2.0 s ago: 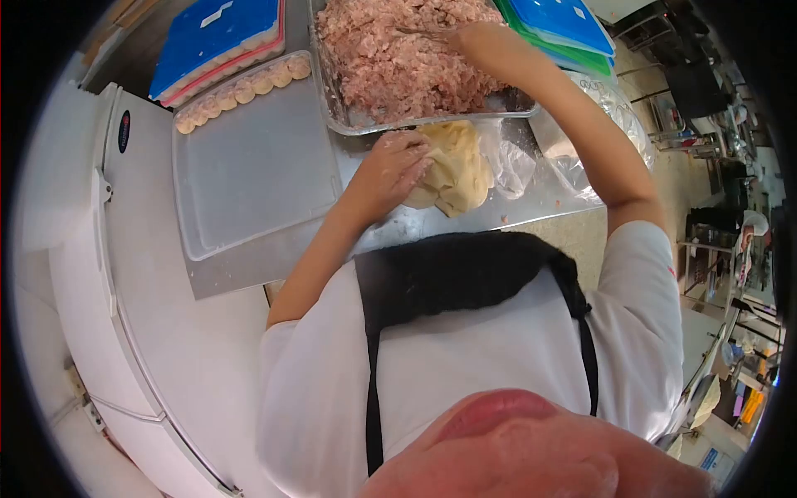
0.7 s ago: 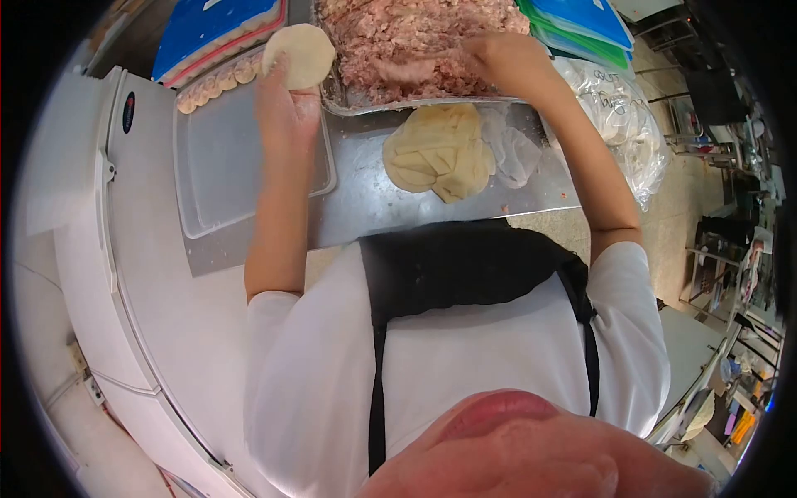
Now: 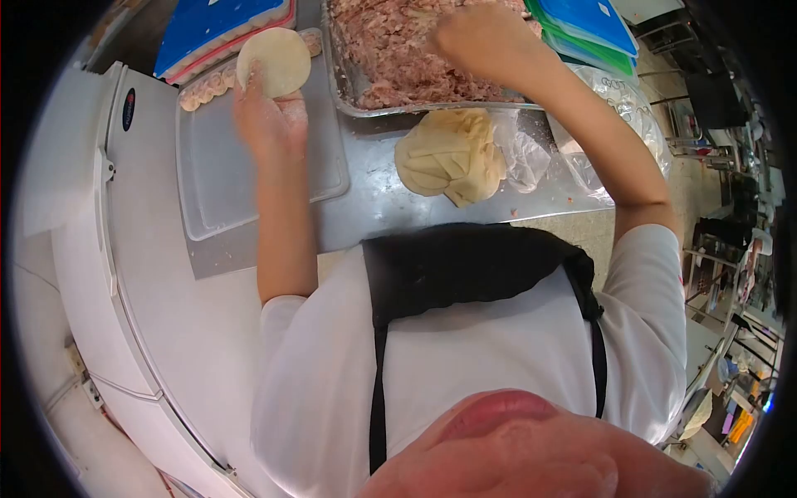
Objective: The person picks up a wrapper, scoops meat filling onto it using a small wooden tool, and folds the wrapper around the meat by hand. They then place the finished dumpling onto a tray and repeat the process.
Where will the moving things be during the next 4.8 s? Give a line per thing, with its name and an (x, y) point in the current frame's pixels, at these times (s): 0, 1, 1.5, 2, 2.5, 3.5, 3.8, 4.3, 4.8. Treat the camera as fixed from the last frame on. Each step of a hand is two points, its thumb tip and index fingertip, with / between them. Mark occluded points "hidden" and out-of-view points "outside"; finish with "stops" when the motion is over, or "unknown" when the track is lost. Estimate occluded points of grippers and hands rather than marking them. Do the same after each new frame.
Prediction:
wooden spatula: (426, 17) (455, 28) (486, 2) (484, 34) (477, 46) (455, 47) (470, 46) (506, 47) (447, 43)
round dumpling wrapper: (274, 62) (385, 26) outside outside (413, 23) (403, 35) (395, 32) (418, 37) (341, 42)
left hand: (254, 64)/(251, 51) outside outside (436, 3)/outside (455, 51)/(437, 22) (422, 58)/(413, 18) (413, 48)/(407, 18) (448, 59)/(432, 26) (369, 64)/(351, 33)
right hand: (453, 46)/(460, 44) (502, 58)/(494, 44) (522, 28)/(507, 15) (513, 59)/(499, 66) (515, 78)/(509, 72) (512, 74)/(499, 58) (510, 71)/(505, 60) (556, 79)/(555, 66) (486, 67)/(473, 49)

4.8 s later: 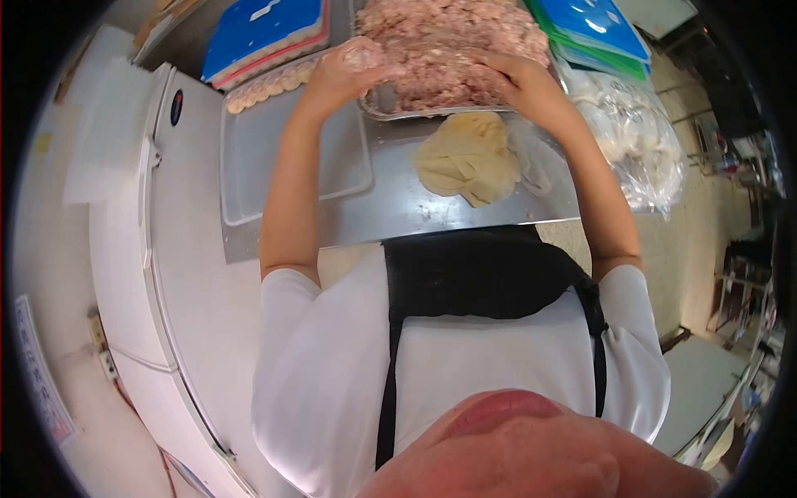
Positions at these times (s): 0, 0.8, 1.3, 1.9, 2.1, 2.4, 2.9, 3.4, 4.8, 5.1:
wooden spatula: (451, 52) (493, 38) (563, 110) (566, 176) (581, 186) (614, 203) (627, 162) (534, 88) (499, 96) (493, 97)
round dumpling wrapper: (362, 55) (341, 61) hidden hidden hidden hidden hidden hidden hidden (342, 66)
round dumpling wrapper: hidden hidden hidden hidden (481, 148) (496, 148) (579, 171) (533, 142) (477, 151) (475, 151)
left hand: (386, 73)/(371, 48) (350, 71)/(332, 38) (413, 91)/(414, 76) (494, 165)/(482, 148) (482, 157)/(472, 140) (499, 156)/(485, 136) (587, 174)/(575, 161) (523, 151)/(507, 137) (469, 144)/(478, 132) (459, 139)/(464, 126)
right hand: (486, 71)/(474, 56) (506, 51)/(504, 69) (578, 138)/(569, 127) (594, 205)/(585, 183) (612, 216)/(597, 201) (640, 234)/(621, 226) (634, 211)/(619, 192) (566, 133)/(558, 123) (516, 94)/(519, 99) (515, 100)/(517, 103)

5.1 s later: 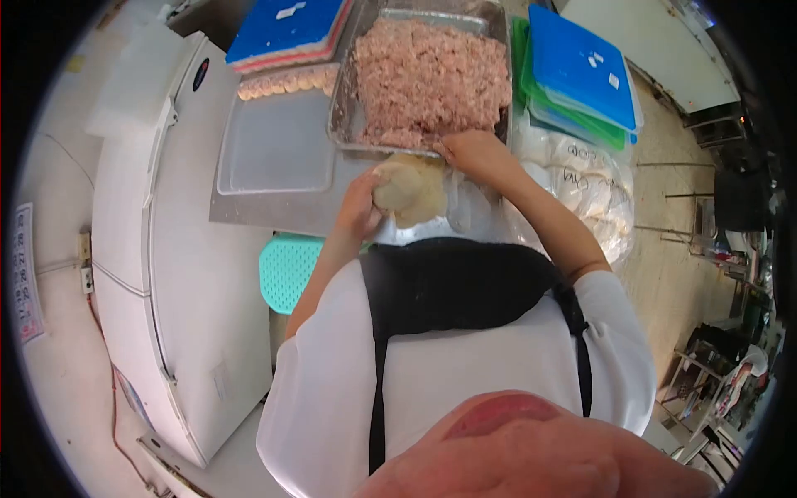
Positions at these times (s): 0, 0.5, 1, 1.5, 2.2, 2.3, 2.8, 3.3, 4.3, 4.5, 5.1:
wooden spatula: (431, 144) (414, 138) (436, 101) (439, 101) (474, 98) (467, 110) (483, 99) (465, 93) (351, 111) (354, 123) (453, 165)
round dumpling wrapper: (397, 188) (382, 177) (411, 87) (390, 90) (418, 81) (415, 90) (408, 83) (399, 82) (324, 99) (295, 118) (314, 87)
left hand: (384, 177)/(397, 165) (369, 166)/(388, 157) (352, 62)/(408, 59) (351, 64)/(395, 61) (444, 107)/(448, 75) (435, 111)/(438, 87) (428, 94)/(413, 63) (423, 96)/(416, 83) (345, 119)/(337, 96) (306, 138)/(303, 114) (320, 95)/(307, 67)
right hand: (447, 151)/(453, 153) (425, 135)/(437, 149) (440, 113)/(438, 101) (481, 127)/(476, 111) (508, 123)/(506, 133) (495, 129)/(495, 134) (517, 116)/(515, 111) (492, 115)/(485, 96) (396, 135)/(394, 110) (383, 143)/(386, 127) (461, 204)/(458, 197)

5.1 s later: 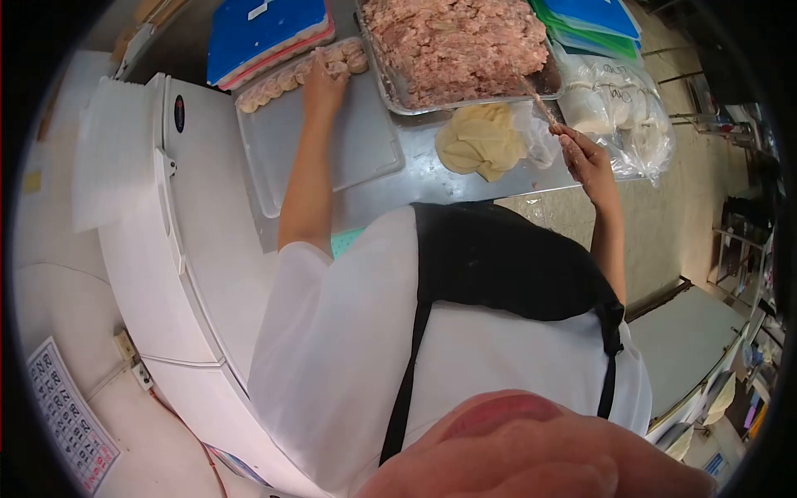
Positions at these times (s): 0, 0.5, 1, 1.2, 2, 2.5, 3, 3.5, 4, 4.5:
wooden spatula: (542, 105) (556, 73) (540, 81) (532, 85) (504, 57) (480, 37) (504, 53) (548, 41) (523, 26) (543, 45)
round dumpling wrapper: hidden hidden (466, 132) (459, 122) (359, 110) (429, 45) (441, 45) (503, 28) (452, 43) (481, 49)
left hand: (348, 73)/(320, 49) (419, 91)/(404, 69) (467, 135)/(459, 125) (449, 119)/(448, 114) (335, 112)/(350, 85) (377, 34)/(413, 22) (387, 26)/(428, 18) (517, 38)/outside (466, 49)/(451, 31) (502, 58)/(477, 25)
right hand: (565, 139)/(554, 134) (579, 75)/(586, 76) (550, 79)/(547, 76) (556, 78)/(555, 77) (481, 81)/(486, 78) (497, 55)/(498, 69) (547, 70)/(529, 54) (581, 57)/(567, 55) (556, 47)/(546, 36) (580, 72)/(568, 62)

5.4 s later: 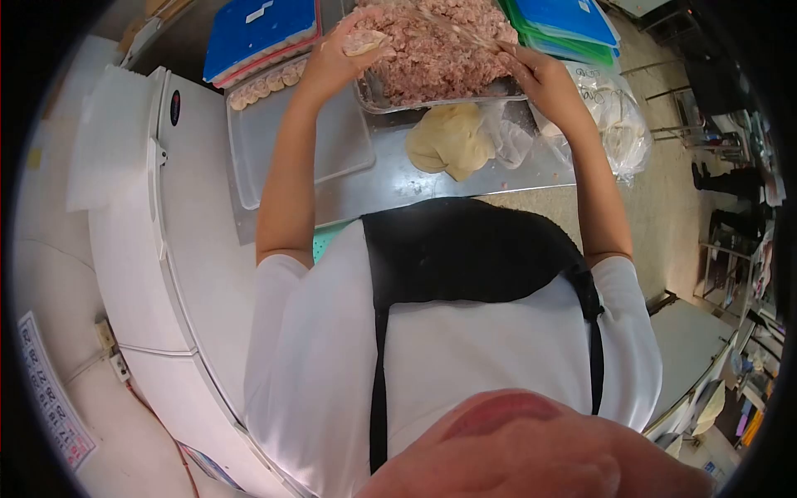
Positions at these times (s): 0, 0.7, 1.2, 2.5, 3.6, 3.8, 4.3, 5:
wooden spatula: (471, 36) (543, 64) (686, 134) hidden (480, 77) (473, 78) (458, 81) (430, 49)
round dumpling wrapper: (364, 44) (296, 92) hidden hidden (307, 83) stops
round dumpling wrapper: hidden hidden hidden hidden (413, 107) (384, 89) (345, 93) (393, 42)
left hand: (397, 52)/(375, 32) (308, 97)/(285, 78) (326, 82)/(309, 59) (475, 124)/(471, 115) (418, 110)/(416, 106) (382, 96)/(371, 81) (325, 86)/(330, 78) (340, 36)/(380, 21)
right hand: (506, 60)/(501, 54) (555, 102)/(549, 92) (676, 145)/(673, 143) (637, 135)/(631, 129) (501, 70)/(509, 75) (481, 85)/(482, 85) (470, 75)/(478, 76) (449, 64)/(444, 56)

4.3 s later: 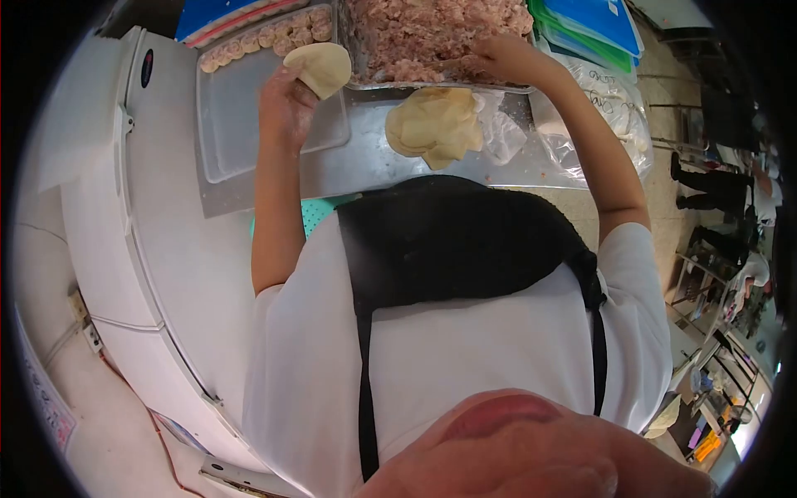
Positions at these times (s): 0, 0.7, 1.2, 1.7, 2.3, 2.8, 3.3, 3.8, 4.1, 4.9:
wooden spatula: (455, 62) (428, 25) (424, 32) (399, 78) (495, 21) (482, 29) (488, 41) (451, 20) (427, 30) (502, 77)
round dumpling wrapper: (319, 68) (384, 14) (381, 36) (285, 35) (398, 27) (412, 20) (460, 34) (387, 17) (318, 12) (264, 44)
left hand: (297, 59)/(304, 49) (320, 2)/outside outside (307, 45)/(281, 19) (411, 41)/(402, 4) (420, 32)/(413, 12) (477, 50)/(473, 14) (420, 35)/(399, 1) (352, 21)/outside (280, 48)/(257, 26)
right hand: (470, 58)/(479, 60) (448, 45)/(443, 35) (479, 50)/(472, 35) (418, 76)/(426, 73) (534, 47)/(522, 35) (519, 51)/(511, 38) (535, 59)/(525, 48) (517, 49)/(509, 32) (478, 60)/(477, 46) (513, 103)/(510, 100)

